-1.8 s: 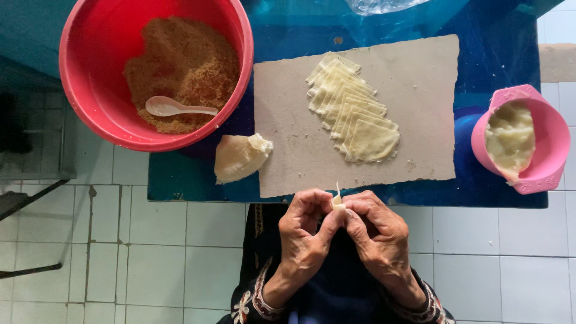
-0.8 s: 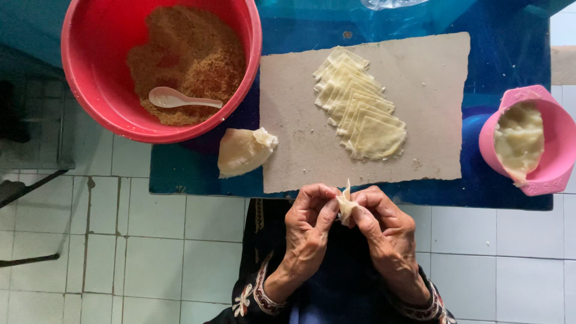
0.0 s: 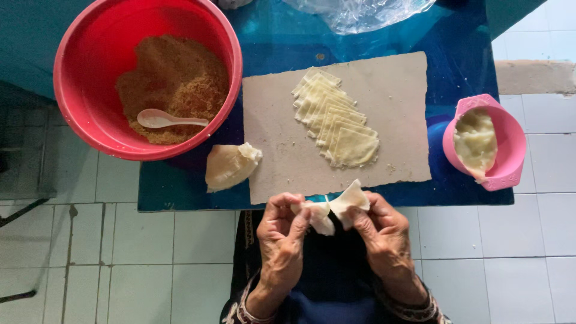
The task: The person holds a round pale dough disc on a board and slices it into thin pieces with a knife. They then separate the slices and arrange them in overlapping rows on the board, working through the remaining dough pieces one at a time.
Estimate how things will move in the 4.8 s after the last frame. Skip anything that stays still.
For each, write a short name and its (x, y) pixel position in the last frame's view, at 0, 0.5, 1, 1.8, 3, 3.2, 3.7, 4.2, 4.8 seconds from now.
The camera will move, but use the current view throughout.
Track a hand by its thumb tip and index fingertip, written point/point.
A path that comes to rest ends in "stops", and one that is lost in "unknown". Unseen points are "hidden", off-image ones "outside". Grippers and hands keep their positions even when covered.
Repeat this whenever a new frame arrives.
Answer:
thin pale dough slice: (350, 200) (357, 152) (362, 127) (353, 156) (357, 148) (357, 148) hidden hidden hidden
thin pale dough slice: (318, 216) (300, 210) (308, 211) (309, 213) (360, 174) (361, 169) (356, 170) (360, 158) (360, 158)
stack of pale dough slices: (231, 166) (231, 166) (231, 166) (231, 166) (231, 166) (231, 166) (231, 166) (231, 166) (219, 159)
left hand: (307, 211)/(299, 199) (293, 209)/(283, 197) (301, 210)/(291, 199) (304, 213)/(295, 202) (346, 189)/(327, 173) (346, 182)/(330, 163) (344, 178)/(337, 153) (239, 175)/(203, 164) (233, 186)/(201, 168)
right hand: (353, 209)/(348, 199) (371, 154)/(362, 145) (372, 139)/(369, 129) (368, 174)/(354, 152) (371, 172)/(370, 164) (367, 162)/(370, 156) (363, 156)/(368, 152) (299, 182)/(293, 171) (241, 163)/(231, 153)

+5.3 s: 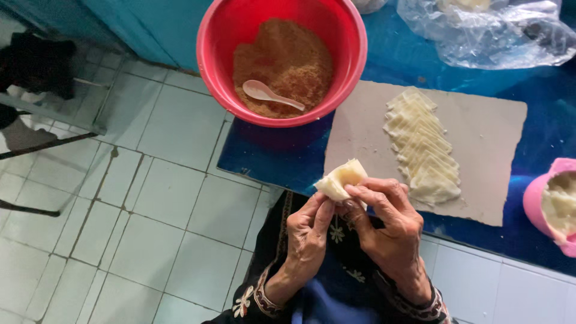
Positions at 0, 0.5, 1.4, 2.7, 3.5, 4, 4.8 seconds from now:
stack of pale dough slices: (342, 182) (366, 204) (375, 210) (342, 215) (324, 205) (304, 200) (350, 191)
ragged pale dough scrap: hidden hidden hidden (460, 223) (440, 194) (462, 135) (495, 45)
left hand: (333, 202)/(342, 188) (357, 214)/(363, 205) (363, 220)/(370, 213) (335, 218)/(335, 214) (317, 209)/(318, 199) (299, 206)/(299, 192) (336, 207)/(344, 191)
right hand: (347, 200)/(351, 185) (376, 221)/(377, 209) (372, 228)/(384, 220) (477, 229)/(463, 219) (446, 209)/(452, 194) (553, 51)/(548, 41) (450, 143)/(447, 128)

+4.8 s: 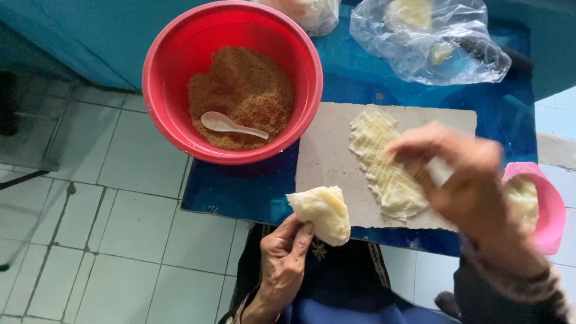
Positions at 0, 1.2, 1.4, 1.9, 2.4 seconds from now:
stack of pale dough slices: (322, 212) (350, 240) (329, 239) (311, 238) (312, 239)
thin pale dough slice: hidden (363, 241) (381, 246) (397, 202) (399, 211)
left hand: (311, 229)/(317, 212) (350, 247)/(343, 233) (326, 244)/(324, 232) (308, 244)/(305, 232) (310, 246)/(306, 234)
right hand: (409, 159)/(404, 145) (366, 242)/(362, 233) (398, 244)/(386, 233) (413, 204)/(415, 198) (406, 221)/(408, 218)

